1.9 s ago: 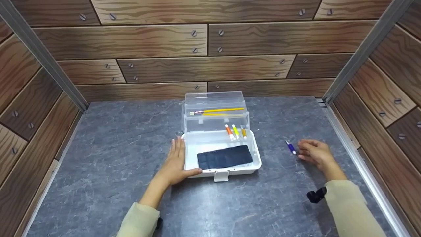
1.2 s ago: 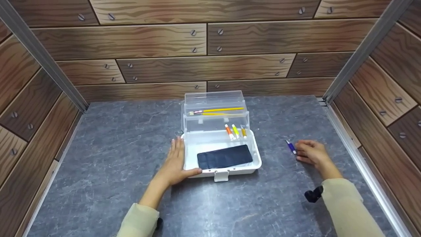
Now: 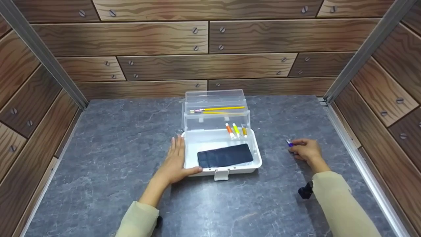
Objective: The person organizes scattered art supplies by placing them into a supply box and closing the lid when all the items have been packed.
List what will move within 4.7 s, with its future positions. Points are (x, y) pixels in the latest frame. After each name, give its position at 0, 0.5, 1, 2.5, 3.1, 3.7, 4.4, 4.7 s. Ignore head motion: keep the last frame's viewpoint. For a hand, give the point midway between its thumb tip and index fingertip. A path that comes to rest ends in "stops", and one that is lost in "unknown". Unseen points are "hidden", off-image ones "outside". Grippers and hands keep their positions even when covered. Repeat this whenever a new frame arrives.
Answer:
purple paint tube: (290, 145) (289, 145) (285, 140) (253, 125) (241, 125) (229, 126) (226, 125) (223, 131)
right hand: (294, 149) (292, 147) (289, 142) (260, 128) (247, 128) (236, 127) (232, 127) (231, 128)

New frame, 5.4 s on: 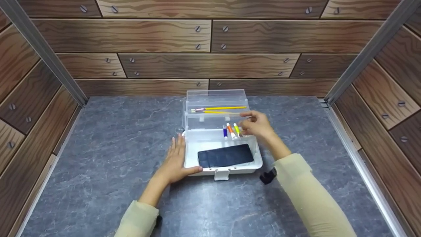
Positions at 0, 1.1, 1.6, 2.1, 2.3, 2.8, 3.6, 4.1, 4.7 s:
left hand: (200, 154) (179, 122) (177, 114) (182, 112) (185, 113) (196, 113) (197, 113) (197, 113) (194, 112)
right hand: (247, 123) (274, 106) (267, 108) (256, 110) (256, 111) (253, 113) stops

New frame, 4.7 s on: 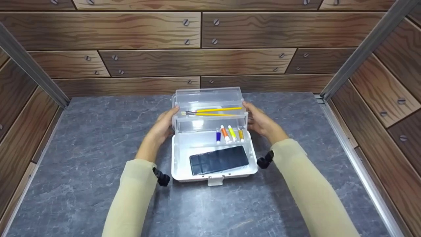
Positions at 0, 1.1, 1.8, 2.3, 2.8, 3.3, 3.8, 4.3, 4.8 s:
white plastic supply box with clear hinged lid: (212, 134) (212, 131) (214, 134) (215, 139) (216, 144) (216, 149) (216, 149) (216, 151) (216, 153)
left hand: (185, 113) (183, 111) (176, 111) (177, 111) (188, 121) (195, 132) (199, 143) (202, 154) (203, 161)
right hand: (246, 111) (251, 108) (260, 110) (262, 118) (264, 115) (251, 130) (250, 142) (248, 151) (248, 158)

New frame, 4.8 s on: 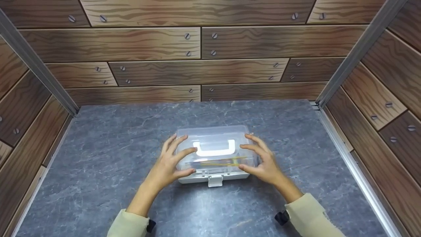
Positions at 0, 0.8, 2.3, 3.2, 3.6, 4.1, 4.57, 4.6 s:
right hand: (245, 159) (245, 163) (248, 188) (238, 182) (234, 186) (230, 183) (228, 179) (228, 178)

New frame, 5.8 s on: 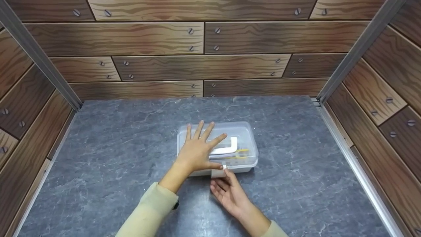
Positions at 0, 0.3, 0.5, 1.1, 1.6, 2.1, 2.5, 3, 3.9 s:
right hand: (228, 173) (236, 183) (241, 168) (231, 155) (230, 155) unknown

